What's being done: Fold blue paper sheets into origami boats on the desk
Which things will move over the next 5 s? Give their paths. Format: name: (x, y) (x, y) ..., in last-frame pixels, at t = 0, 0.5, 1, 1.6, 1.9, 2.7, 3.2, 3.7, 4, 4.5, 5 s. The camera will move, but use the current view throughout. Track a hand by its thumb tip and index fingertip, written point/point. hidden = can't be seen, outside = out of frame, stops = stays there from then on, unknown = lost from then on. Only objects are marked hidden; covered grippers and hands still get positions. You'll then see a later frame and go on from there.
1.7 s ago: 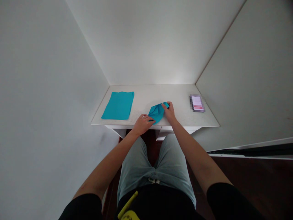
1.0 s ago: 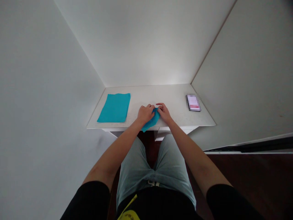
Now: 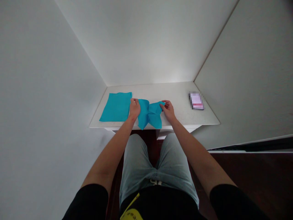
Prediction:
blue paper sheet: (150, 114) (150, 114) (154, 112) (155, 109) (154, 106) (147, 113) (155, 114) stops
left hand: (136, 98)/(137, 99) (141, 100)/(142, 102) (145, 98)/(146, 102) (150, 107)/(153, 108) (148, 103)/(151, 104) (135, 117)/(130, 114) (149, 115)/(148, 109) (158, 119)/(157, 110) (151, 111)/(147, 104) (151, 111)/(145, 103) (156, 114)/(150, 106)
right hand: (160, 104)/(162, 102) (159, 105)/(162, 100) (157, 106)/(164, 96) (160, 106)/(166, 97) (161, 104)/(165, 97) (160, 104)/(163, 97) (170, 104)/(174, 98) (152, 113)/(152, 108) (152, 112)/(155, 106) (160, 107)/(165, 99) (160, 105)/(166, 98)

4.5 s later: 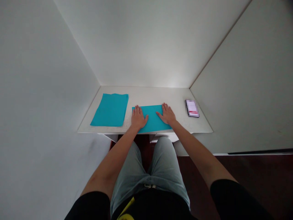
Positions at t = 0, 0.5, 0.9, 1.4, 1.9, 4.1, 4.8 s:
blue paper sheet: (152, 118) (153, 118) (153, 117) (153, 118) (153, 118) (146, 104) (118, 116)
left hand: (148, 116)/(142, 107) (152, 120)/(147, 110) (148, 121)/(146, 110) (150, 119)/(144, 110) (150, 119)/(145, 110) (128, 112)/(128, 115) (100, 110)/(95, 107)
right hand: (157, 112)/(162, 104) (158, 111)/(163, 103) (144, 114)/(147, 103) (165, 111)/(167, 103) (153, 113)/(155, 100) (178, 109)/(175, 105) (174, 110)/(171, 107)

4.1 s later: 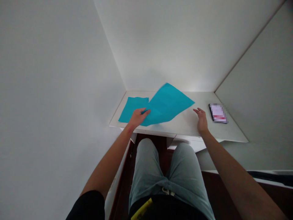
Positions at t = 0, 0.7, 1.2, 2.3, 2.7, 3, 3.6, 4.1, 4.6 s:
blue paper sheet: (167, 105) (139, 116) (141, 115) (131, 109) (132, 109) (153, 113) (170, 119) (170, 114) (170, 117)
left hand: (150, 111)/(149, 114) (125, 109)/(122, 107) (148, 121)/(146, 112) (138, 117)/(136, 109) (135, 119)/(137, 118) (160, 125)/(162, 124) (159, 132)/(162, 123) (155, 116)/(154, 118) (157, 112)/(157, 115)
right hand: (200, 112)/(196, 108) (195, 113)/(192, 110) (195, 113)/(192, 111) (194, 112)/(190, 112) (194, 112)/(190, 112) (194, 112)/(189, 111) (180, 119)/(178, 119) (190, 113)/(182, 117) (183, 118)/(184, 121)

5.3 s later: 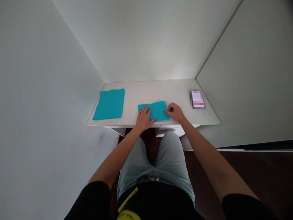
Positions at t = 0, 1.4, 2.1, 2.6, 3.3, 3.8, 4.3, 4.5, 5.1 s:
left hand: (154, 117)/(151, 109) (148, 112)/(146, 106) (155, 119)/(151, 109) (154, 119)/(151, 109) (155, 119)/(149, 109) (145, 121)/(146, 118) (152, 118)/(151, 114) (155, 120)/(151, 112) (151, 119)/(151, 111)
right hand: (165, 110)/(168, 111) (159, 130)/(161, 113) (159, 115)/(162, 112) (159, 115)/(163, 107) (157, 116)/(155, 112) (159, 115)/(155, 112) (157, 116)/(154, 113) (157, 116)/(154, 113) (155, 120)/(155, 113)

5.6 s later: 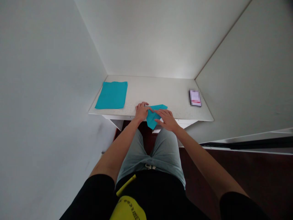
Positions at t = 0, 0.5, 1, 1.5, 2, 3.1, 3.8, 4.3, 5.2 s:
blue paper sheet: (155, 114) (156, 109) (158, 110) (157, 109) (164, 108) (159, 111) (156, 112) (157, 110) (154, 109)
left hand: (147, 110)/(152, 111) (152, 114)/(152, 109) (150, 112)/(151, 111) (150, 110)/(150, 104) (148, 109)/(150, 105) (149, 118)/(152, 111) (146, 109)/(142, 105) (146, 113)/(144, 109) (149, 110)/(148, 103)
right hand: (155, 120)/(153, 111) (159, 116)/(162, 106) (167, 112)/(165, 108) (155, 114)/(153, 106) (164, 114)/(165, 105) (167, 119)/(167, 110) (166, 108)/(166, 105) (151, 114)/(149, 110) (164, 118)/(161, 115)

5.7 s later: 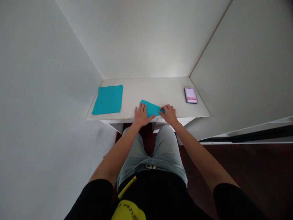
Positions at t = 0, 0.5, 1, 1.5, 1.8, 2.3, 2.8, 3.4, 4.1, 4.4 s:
blue paper sheet: (151, 109) (153, 109) (155, 113) (154, 115) (154, 116) (154, 114) (154, 114) (154, 111) (153, 108) (154, 108)
left hand: (154, 114)/(146, 104) (151, 110)/(148, 105) (147, 112)/(143, 104) (146, 116)/(145, 108) (146, 115)/(144, 110) (148, 114)/(149, 111) (148, 119)/(149, 110) (144, 113)/(144, 113) (145, 113)/(145, 114) (149, 117)/(151, 108)
right hand: (159, 111)/(160, 110) (162, 110)/(163, 107) (164, 113)/(165, 109) (164, 115)/(163, 110) (165, 113)/(164, 110) (155, 120)/(151, 113) (156, 120)/(158, 109) (163, 113)/(164, 114) (164, 106)/(164, 106) (163, 104)/(162, 104)

